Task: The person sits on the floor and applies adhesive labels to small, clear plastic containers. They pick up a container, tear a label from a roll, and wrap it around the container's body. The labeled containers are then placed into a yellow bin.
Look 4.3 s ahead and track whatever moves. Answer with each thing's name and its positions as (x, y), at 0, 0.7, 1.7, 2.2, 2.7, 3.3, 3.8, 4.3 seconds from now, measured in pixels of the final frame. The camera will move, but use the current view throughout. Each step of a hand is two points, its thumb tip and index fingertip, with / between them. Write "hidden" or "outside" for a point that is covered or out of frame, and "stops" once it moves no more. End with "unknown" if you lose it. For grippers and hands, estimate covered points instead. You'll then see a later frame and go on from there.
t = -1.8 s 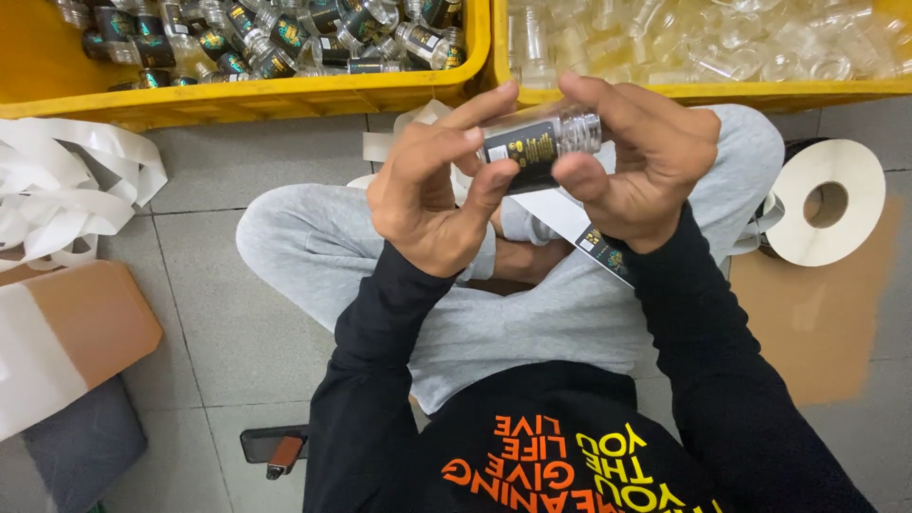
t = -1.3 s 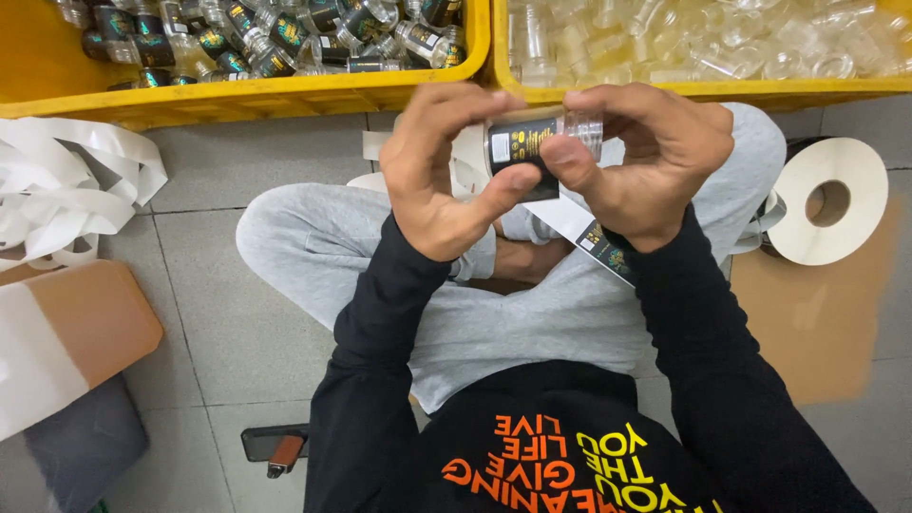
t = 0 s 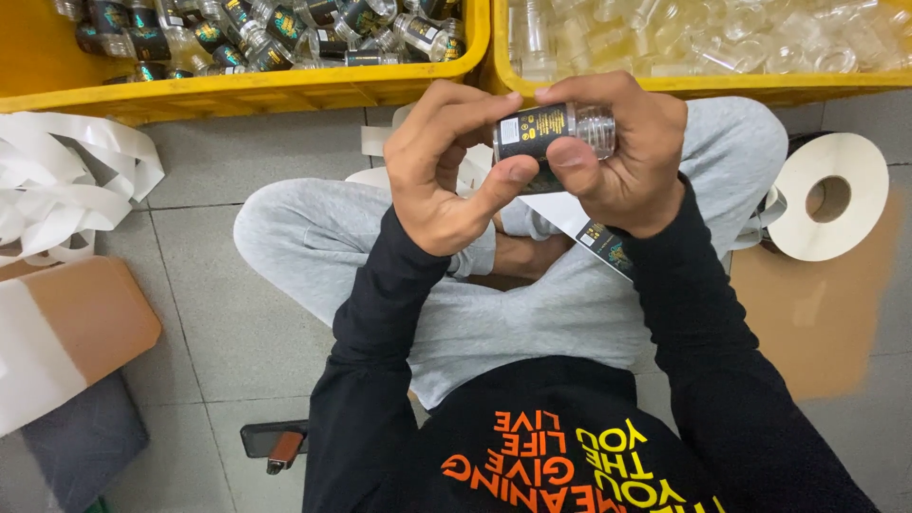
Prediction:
clear plastic container with black label: (551, 135) (526, 150) (547, 132) (539, 139) (547, 141) (550, 143) (554, 153) (557, 148)
left hand: (534, 166)/(517, 106) (504, 157)/(488, 127) (541, 178)/(508, 97) (537, 179)/(502, 107) (523, 175)/(508, 110) (538, 182)/(512, 111) (540, 199)/(519, 130) (536, 183)/(521, 136)
right hand: (549, 149)/(550, 96) (523, 201)/(530, 105) (548, 153)/(546, 89) (532, 157)/(536, 98) (554, 153)/(544, 104) (552, 157)/(557, 121) (552, 163)/(575, 155) (564, 174)/(590, 172)

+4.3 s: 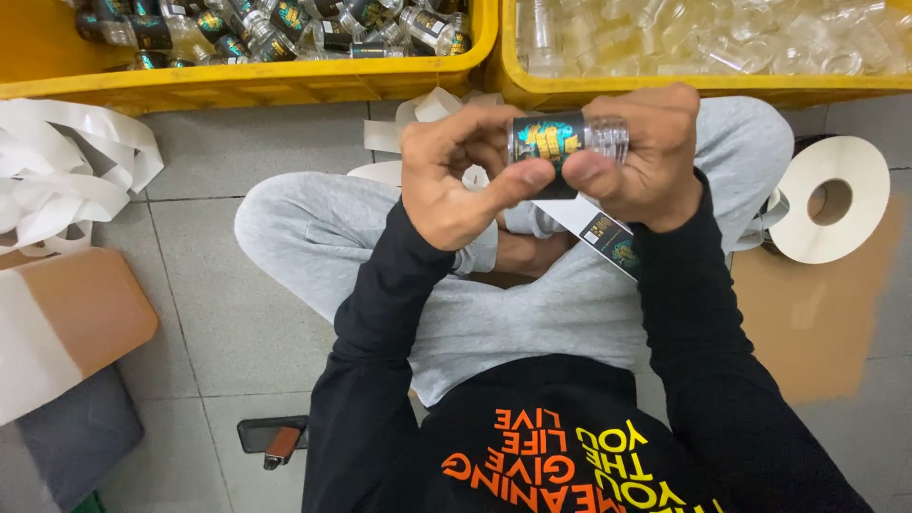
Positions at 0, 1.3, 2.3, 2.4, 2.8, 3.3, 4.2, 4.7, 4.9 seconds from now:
clear plastic container with black label: (564, 143) (569, 154) (565, 152) (562, 151) (544, 147) (532, 150) (535, 152) (547, 151) (537, 148)
left hand: (543, 178)/(528, 130) (554, 202)/(519, 165) (556, 209)/(509, 163) (554, 204)/(505, 162) (550, 188)/(502, 149) (548, 197)/(508, 128) (497, 190)/(512, 139) (515, 194)/(524, 131) (521, 219)/(520, 91)
right hand: (571, 169)/(597, 168) (576, 181)/(593, 138) (575, 184)/(579, 142) (574, 178)/(578, 156) (555, 193)/(564, 173) (538, 212)/(561, 172) (517, 203)/(547, 166) (518, 188)/(539, 132) (506, 184)/(541, 117)

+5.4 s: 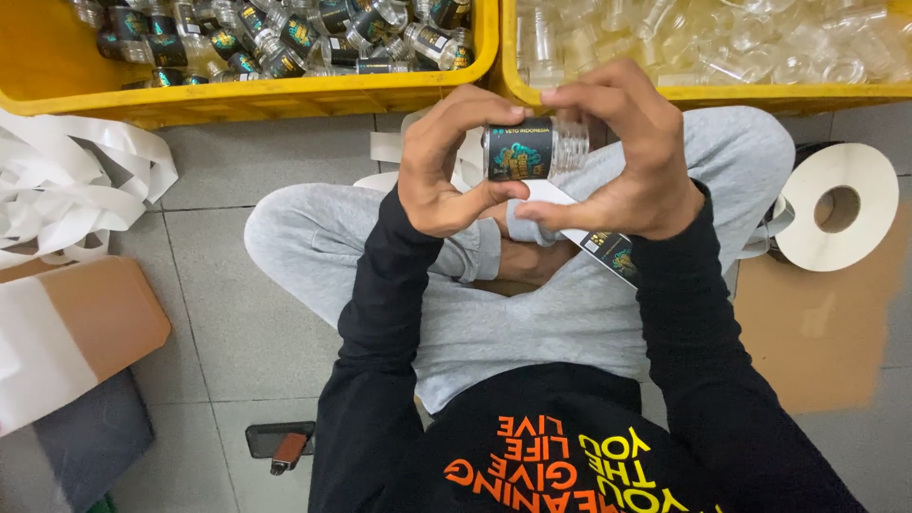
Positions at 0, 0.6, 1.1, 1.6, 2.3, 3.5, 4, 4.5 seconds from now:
clear plastic container with black label: (533, 148) (530, 142) (518, 131) (429, 44) (362, 11) hidden hidden hidden
white backing strip with black labels: (570, 225) (570, 225) (570, 225) (570, 225) (570, 225) (586, 213) (596, 207) (593, 203)
left hand: (530, 194)/(517, 118) (521, 183)/(509, 126) (507, 170)/(496, 109) (423, 81)/(395, 35) (367, 36)/(338, 10) (516, 103)/(515, 98) (507, 100)/(506, 98) (508, 103)/(506, 99)
right hand: (513, 200)/(549, 98) (520, 187)/(546, 105) (535, 185)/(604, 98) (538, 164)/(555, 111) (538, 154)/(551, 116) (623, 126)/(636, 99) (563, 18)/(593, 2) (560, 20)/(590, 9)

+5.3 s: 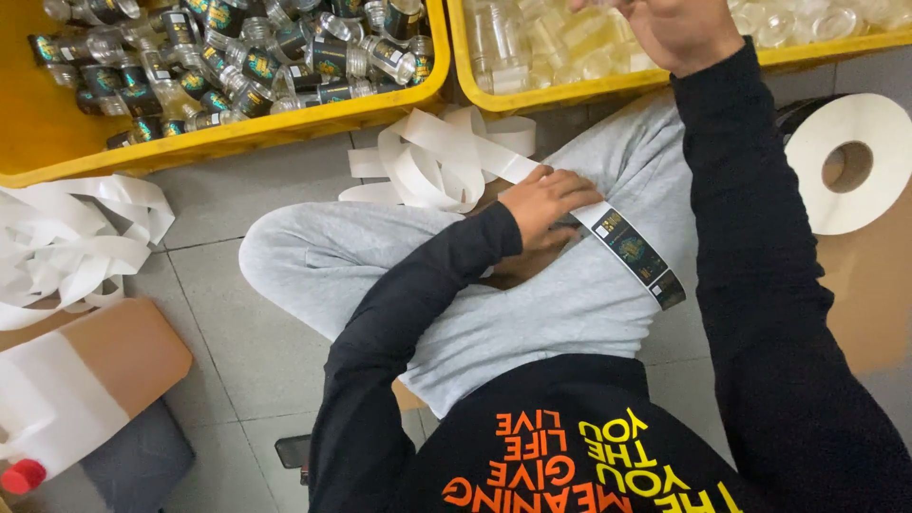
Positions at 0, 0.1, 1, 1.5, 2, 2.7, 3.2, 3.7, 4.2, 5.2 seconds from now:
clear plastic container: hidden hidden (548, 107) (531, 119) (532, 119) (633, 86) outside outside (578, 34) outside
black adhesive label: (628, 245) (625, 251) (497, 161) (489, 158) (498, 152) (569, 140) outside outside (446, 12) (395, 94)
white backing strip with black labels: (587, 212) (582, 216) (526, 172) (528, 179) (533, 175) (570, 147) (606, 103) (630, 148) stops
left hand: (573, 234)/(595, 196) (572, 218)/(593, 197) (473, 136)/(470, 109) (475, 133)/(471, 112) (480, 120)/(475, 107) (483, 133)/(481, 112) (528, 166)/(520, 155) (534, 174)/(526, 125) (492, 45)/(463, 43) (508, 163)/(442, 90)

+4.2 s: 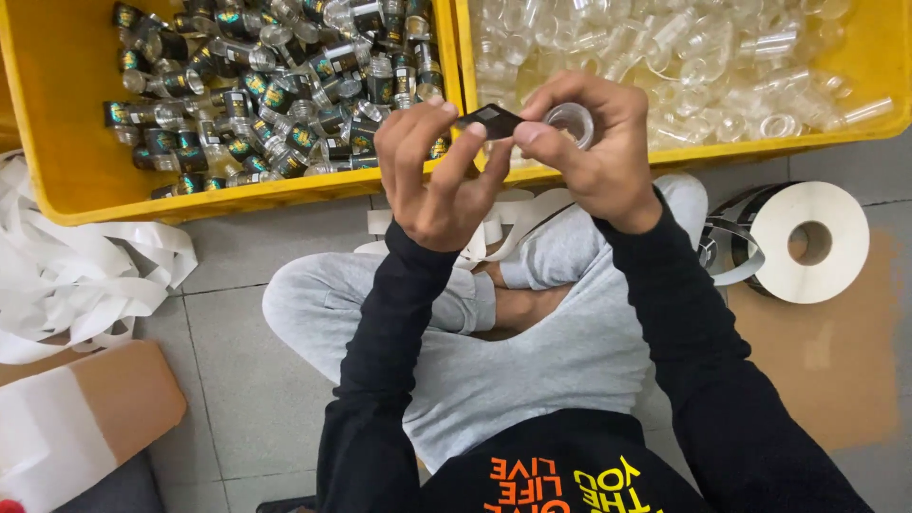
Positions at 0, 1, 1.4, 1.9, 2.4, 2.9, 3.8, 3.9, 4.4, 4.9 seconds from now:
clear plastic container: (567, 127) (595, 105) (533, 122) (550, 164) (542, 180) (561, 181) (555, 194) stops
black adhesive label: (492, 121) (491, 172) (491, 195) (487, 237) (479, 230) (496, 212) (510, 216) stops
left hand: (500, 130)/(479, 129) (512, 221)/(462, 162) (516, 236)/(459, 181) (507, 277)/(448, 208) (488, 285)/(434, 212) (510, 233)/(489, 211) (520, 233)/(511, 216) (520, 231)/(511, 213) stops
right hand: (526, 135)/(528, 121) (634, 75)/(598, 53) (576, 120)/(546, 56) (601, 231)/(573, 88) (569, 242)/(548, 121) (574, 241)/(564, 132) (564, 258)/(557, 159) (562, 257)/(555, 158) stops

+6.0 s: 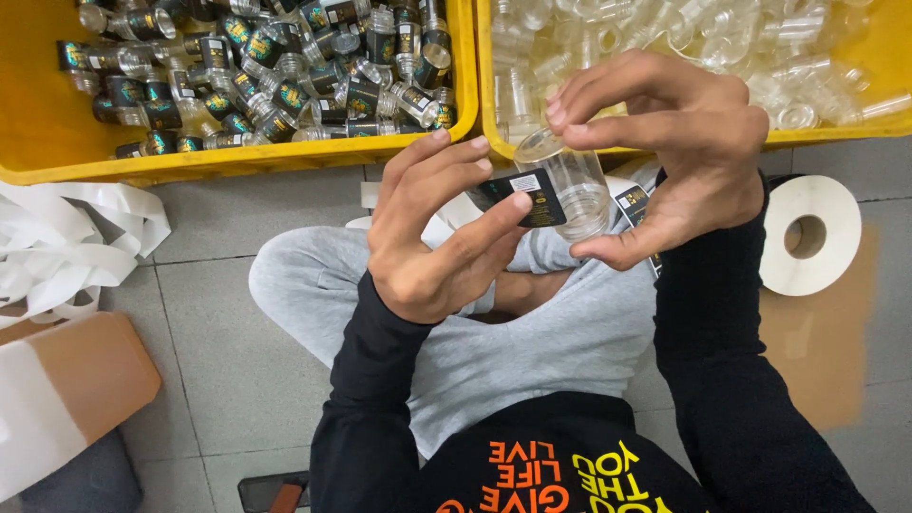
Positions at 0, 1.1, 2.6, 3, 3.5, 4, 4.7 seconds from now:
clear plastic container: (564, 182) (566, 183) (566, 196) (569, 199) (578, 200) (591, 207) (593, 210)
black adhesive label: (520, 198) (505, 210) (495, 224) (496, 228) (500, 232) (501, 243) (499, 244)
left hand: (525, 220)/(524, 199) (519, 236)/(518, 207) (506, 261)/(514, 218) (500, 267)/(512, 221) (501, 269)/(514, 225) (501, 278)/(515, 237) (503, 273)/(514, 252)
right hand: (571, 248)/(571, 142) (569, 237)/(566, 148) (588, 243)/(546, 182) (596, 240)/(543, 190) (606, 238)/(553, 200) (618, 246)/(564, 220) (625, 251)/(573, 223)

